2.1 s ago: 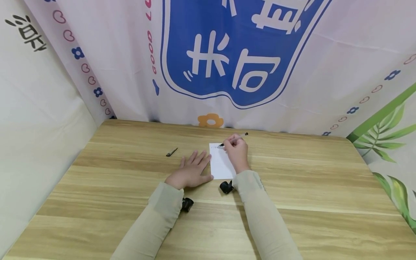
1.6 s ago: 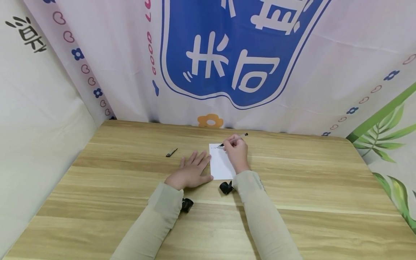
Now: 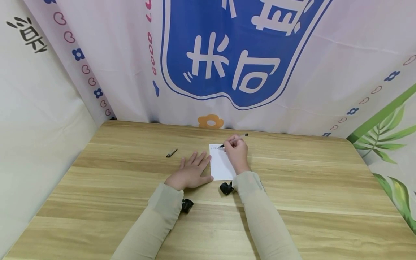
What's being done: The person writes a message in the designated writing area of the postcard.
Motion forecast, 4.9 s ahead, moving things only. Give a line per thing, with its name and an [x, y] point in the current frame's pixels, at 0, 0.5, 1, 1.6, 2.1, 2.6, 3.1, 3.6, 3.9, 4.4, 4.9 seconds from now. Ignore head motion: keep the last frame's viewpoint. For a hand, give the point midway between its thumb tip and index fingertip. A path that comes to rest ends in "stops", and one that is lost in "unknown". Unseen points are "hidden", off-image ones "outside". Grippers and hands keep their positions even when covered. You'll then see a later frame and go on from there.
clear pen with black grip: [233, 141] [234, 140] [239, 139] [250, 143] [252, 148] stops
right hand: [220, 142] [221, 142] [226, 139] [236, 142] [237, 147] stops

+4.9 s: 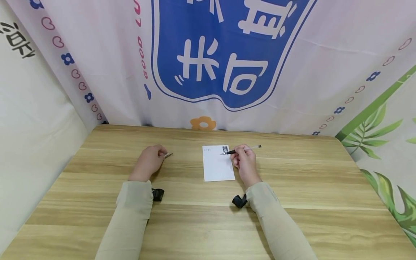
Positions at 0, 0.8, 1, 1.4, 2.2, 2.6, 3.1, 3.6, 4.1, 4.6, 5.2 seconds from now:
clear pen with black grip: [242, 149] [242, 150] [242, 149] [242, 150] [235, 152] [232, 153] [230, 154] stops
pen cap with black clip: [167, 155] [184, 156] [189, 157] [199, 159] [207, 160] [208, 161] [209, 158] [209, 157] [210, 157] stops
left hand: [160, 153] [177, 154] [181, 155] [190, 158] [198, 160] [199, 160] [200, 157] [199, 156] [199, 156] [200, 159] [200, 160]
right hand: [229, 149] [229, 149] [229, 149] [229, 148] [222, 151] [220, 152] stops

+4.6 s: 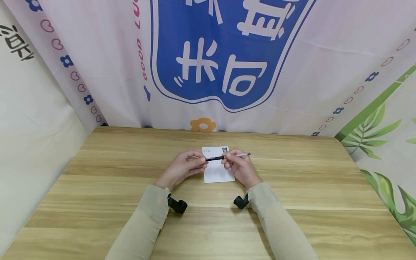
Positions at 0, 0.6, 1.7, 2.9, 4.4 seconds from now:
clear pen with black grip: [230, 156] [230, 157] [222, 159] [218, 167] hidden
pen cap with black clip: [211, 160] [212, 161] [204, 154] [205, 153] hidden
left hand: [200, 160] [200, 162] [193, 151] [195, 147] unknown
right hand: [220, 155] [219, 156] [212, 159] [210, 162] unknown

